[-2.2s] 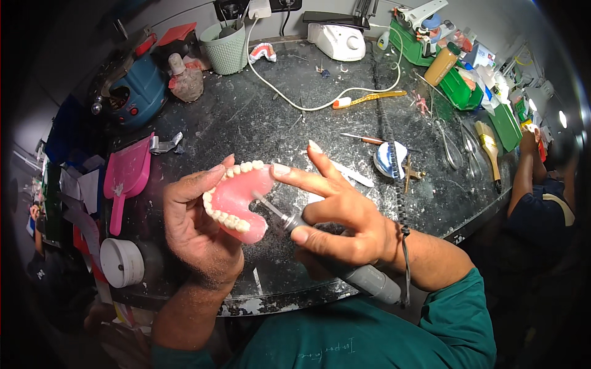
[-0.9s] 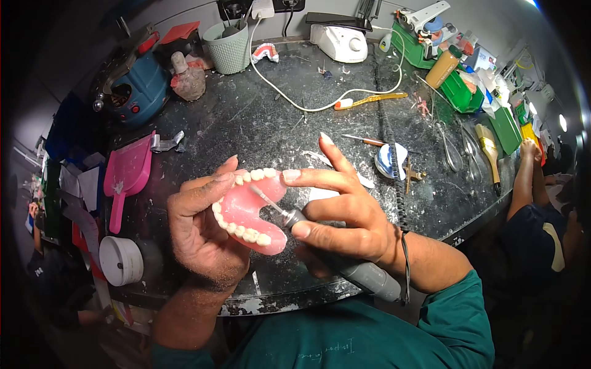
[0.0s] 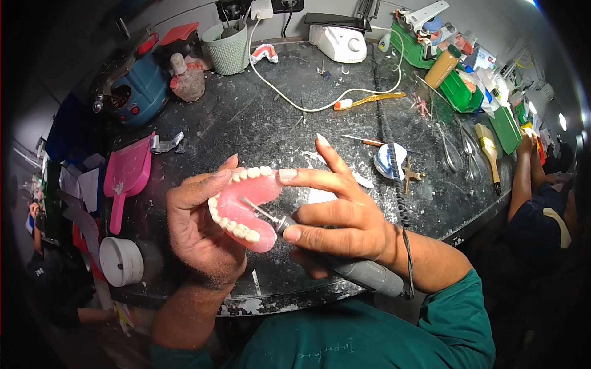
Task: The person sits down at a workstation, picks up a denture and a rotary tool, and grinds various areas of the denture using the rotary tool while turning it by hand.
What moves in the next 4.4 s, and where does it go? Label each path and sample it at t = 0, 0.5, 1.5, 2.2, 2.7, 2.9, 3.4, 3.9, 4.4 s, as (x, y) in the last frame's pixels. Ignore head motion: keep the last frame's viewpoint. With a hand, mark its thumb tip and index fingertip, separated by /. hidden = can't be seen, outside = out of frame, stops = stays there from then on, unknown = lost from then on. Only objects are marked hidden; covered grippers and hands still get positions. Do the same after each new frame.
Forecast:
pink denture with white teeth: (239, 206) (238, 205) (233, 204) (233, 201) (238, 204) (241, 209) (245, 213) stops
left hand: (276, 244)/(219, 175) (269, 241)/(214, 173) (244, 250)/(211, 169) (242, 219)/(216, 169) (248, 238)/(213, 168) (265, 247)/(215, 175) (278, 265)/(223, 179) (286, 276)/(228, 181) (286, 275)/(228, 182)
right hand: (297, 251)/(286, 234) (300, 243)/(287, 237) (300, 245)/(298, 251) (301, 242)/(303, 248) (304, 239)/(304, 247) (302, 241)/(294, 241) (303, 245)/(293, 237) (302, 248)/(292, 239) (301, 252)/(291, 241)

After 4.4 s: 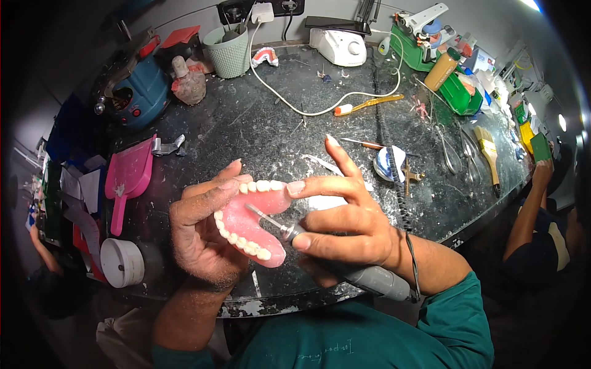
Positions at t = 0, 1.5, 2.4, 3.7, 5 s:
pink denture with white teeth: (246, 220) (246, 221) (244, 218) (235, 211) (240, 216)
left hand: (287, 277)/(230, 186) (287, 270)/(218, 190) (278, 262)/(217, 189) (252, 259)/(209, 182) (269, 263)/(209, 187)

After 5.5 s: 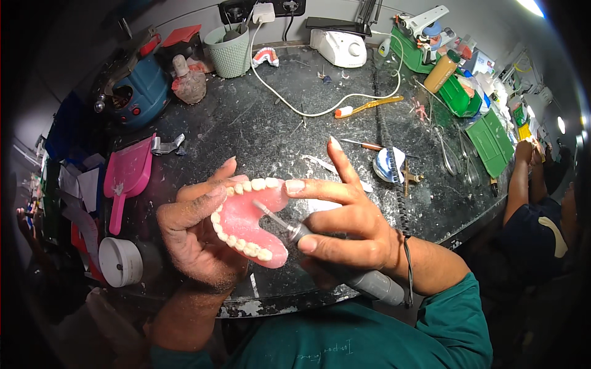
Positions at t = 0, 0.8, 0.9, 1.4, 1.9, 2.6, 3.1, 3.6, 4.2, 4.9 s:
pink denture with white teeth: (243, 219) (247, 220) (245, 220) (239, 213) (236, 211) (236, 211) (236, 207) (234, 207) (241, 217) (244, 219)
left hand: (279, 267)/(217, 190) (287, 267)/(220, 192) (287, 271)/(219, 193) (262, 266)/(212, 182) (254, 268)/(210, 182) (257, 267)/(209, 181) (251, 256)/(209, 177) (239, 247)/(210, 175) (268, 268)/(215, 184) (281, 274)/(218, 188)
right hand: (302, 249)/(295, 244) (300, 255)/(293, 241) (299, 257)/(295, 242) (302, 247)/(293, 245) (304, 245)/(298, 247) (306, 246)/(301, 249) (300, 247)/(297, 253) (301, 246)/(303, 254) (304, 247)/(297, 244) (300, 265)/(297, 247)

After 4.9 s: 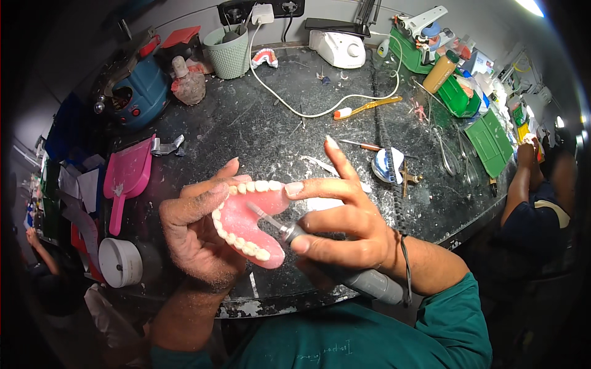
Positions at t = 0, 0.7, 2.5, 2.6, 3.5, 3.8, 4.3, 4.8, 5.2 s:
pink denture with white teeth: (244, 220) (280, 186) (262, 176) (262, 176) (259, 176) (259, 176) (259, 175) (261, 176) (266, 184)
gray handheld rotary tool: (342, 268) (356, 225) (344, 251) (346, 251) (347, 253) (347, 258) (344, 255) (342, 255) (369, 209)
left hand: (280, 274)/(218, 190) (278, 200)/(248, 158) (248, 198)/(231, 183) unknown
right hand: (299, 266)/(296, 247) (316, 211)/(317, 192) (291, 241)/(286, 222) (292, 239)/(287, 220) (295, 244)/(292, 229) (295, 245)/(293, 230) (295, 254)/(293, 231) (294, 247)/(291, 231) (309, 215)/(328, 159)

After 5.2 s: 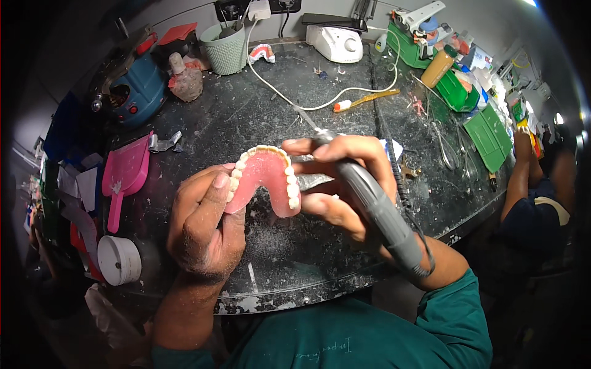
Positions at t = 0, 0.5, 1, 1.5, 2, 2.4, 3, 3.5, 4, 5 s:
pink denture with white teeth: (264, 175) (279, 148) (270, 171) (261, 156) (253, 154) (250, 154) (252, 158) (254, 161) (254, 161) (260, 165)
gray handheld rotary tool: (369, 201) (371, 184) (368, 187) (383, 184) (351, 227) (346, 231) (345, 239) (342, 237) (341, 241) (335, 251)
left hand: (241, 188)/(229, 173) (289, 205)/(236, 151) (261, 182)/(262, 155) (237, 179)/(229, 148) (227, 175)/(223, 145) (226, 178)/(220, 147) (224, 191)/(209, 160) (235, 198)/(208, 164) (231, 204)/(206, 167) (256, 212)/(231, 186)
right hand: (308, 207)/(327, 149) (308, 171)/(316, 136) (302, 179)/(317, 133) (326, 167)/(327, 121) (297, 209)/(298, 187) (296, 212)/(296, 190) (301, 231)/(293, 201) (300, 225)/(292, 200) (299, 229)/(293, 207) (299, 235)/(289, 215)

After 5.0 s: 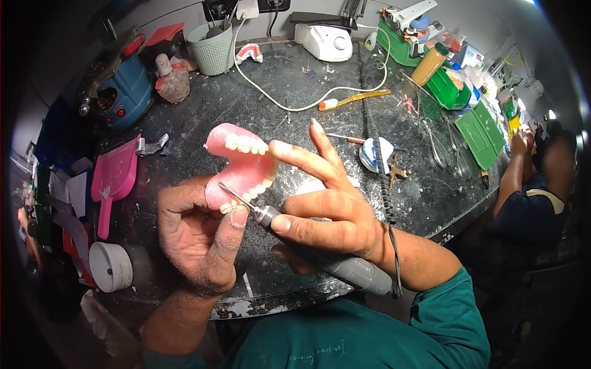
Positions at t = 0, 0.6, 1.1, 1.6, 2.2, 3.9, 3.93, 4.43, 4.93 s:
pink denture with white teeth: (243, 169) (244, 168) (240, 167) (263, 167) (254, 185) (257, 154) (258, 152) hidden hidden
gray handheld rotary tool: (323, 256) (321, 256) (330, 270) (349, 231) (355, 217) (373, 211) (375, 209) (577, 182) (562, 212)
left hand: (240, 218)/(215, 191) (240, 214)/(216, 193) (243, 216)/(216, 197) (271, 217)/(261, 202) (250, 196)/(233, 168) (212, 192)/(212, 148) (214, 189)/(213, 147) unknown
right hand: (286, 239)/(274, 221) (288, 241)/(269, 223) (283, 262)/(278, 239) (279, 212)/(300, 186) (285, 193)/(304, 161) (293, 189)/(328, 163) (297, 184)/(330, 158) unknown

